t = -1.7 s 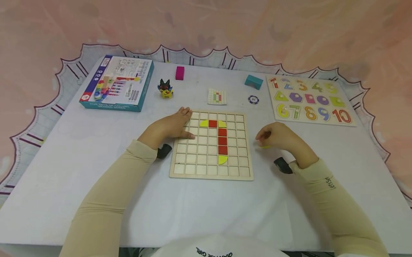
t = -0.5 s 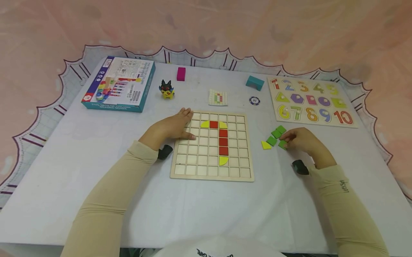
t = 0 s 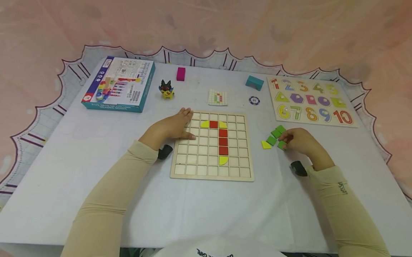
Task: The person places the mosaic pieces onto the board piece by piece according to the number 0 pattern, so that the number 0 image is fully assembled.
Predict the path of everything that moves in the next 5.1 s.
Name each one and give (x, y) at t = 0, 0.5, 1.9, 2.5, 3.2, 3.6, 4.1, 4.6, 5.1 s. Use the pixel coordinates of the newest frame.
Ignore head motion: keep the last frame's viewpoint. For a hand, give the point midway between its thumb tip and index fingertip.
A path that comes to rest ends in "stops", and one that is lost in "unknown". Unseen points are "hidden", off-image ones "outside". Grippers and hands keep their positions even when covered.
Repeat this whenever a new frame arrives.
green square mosaic tile: (282, 145) (279, 146) (217, 157) (214, 160) stops
right hand: (276, 144) (274, 142) (211, 155) (207, 158) (217, 152) (243, 145) (259, 143) (259, 145) (257, 146)

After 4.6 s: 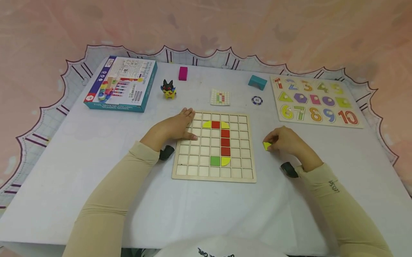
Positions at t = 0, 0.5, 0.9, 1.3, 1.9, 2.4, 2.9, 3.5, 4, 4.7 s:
yellow quarter-circle mosaic tile: (267, 146) (265, 147) (262, 146) (258, 146) (244, 144) (226, 146) (211, 153) (204, 156) (205, 159) (204, 160)
right hand: (261, 145) (260, 147) (257, 144) (254, 145) (237, 143) (218, 146) (206, 152) (198, 155) stops

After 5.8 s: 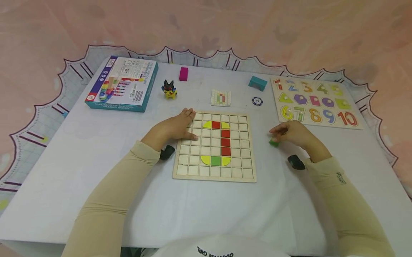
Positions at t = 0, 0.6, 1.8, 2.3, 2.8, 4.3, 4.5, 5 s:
green square mosaic tile: (274, 143) (273, 142) (245, 132) (214, 131) (207, 133) stops
right hand: (266, 136) (266, 141) (241, 129) (209, 128) (201, 130) (267, 130) (274, 130) (278, 132)

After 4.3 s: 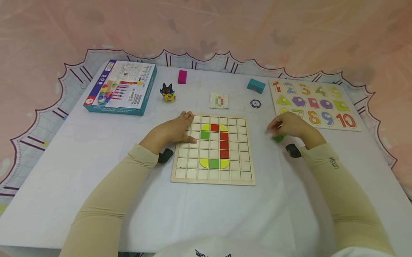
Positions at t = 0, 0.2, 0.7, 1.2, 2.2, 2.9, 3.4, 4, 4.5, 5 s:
green square mosaic tile: (282, 133) (282, 133) (282, 133) (284, 132) (257, 129) (221, 136) (206, 142) stops
right hand: (265, 132) (272, 132) (276, 134) (277, 133) (254, 128) (217, 134) (200, 138) (199, 142) (224, 136) (260, 133)

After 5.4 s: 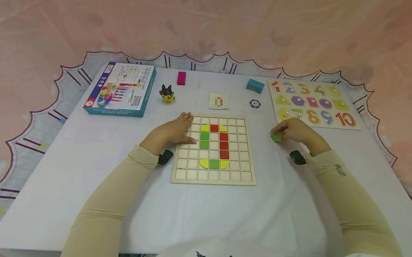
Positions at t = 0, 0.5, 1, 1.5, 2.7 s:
green square mosaic tile: (276, 137) (276, 138) (275, 139) (261, 140) (206, 152)
right hand: (270, 136) (270, 138) (270, 136) (254, 135) (199, 149)

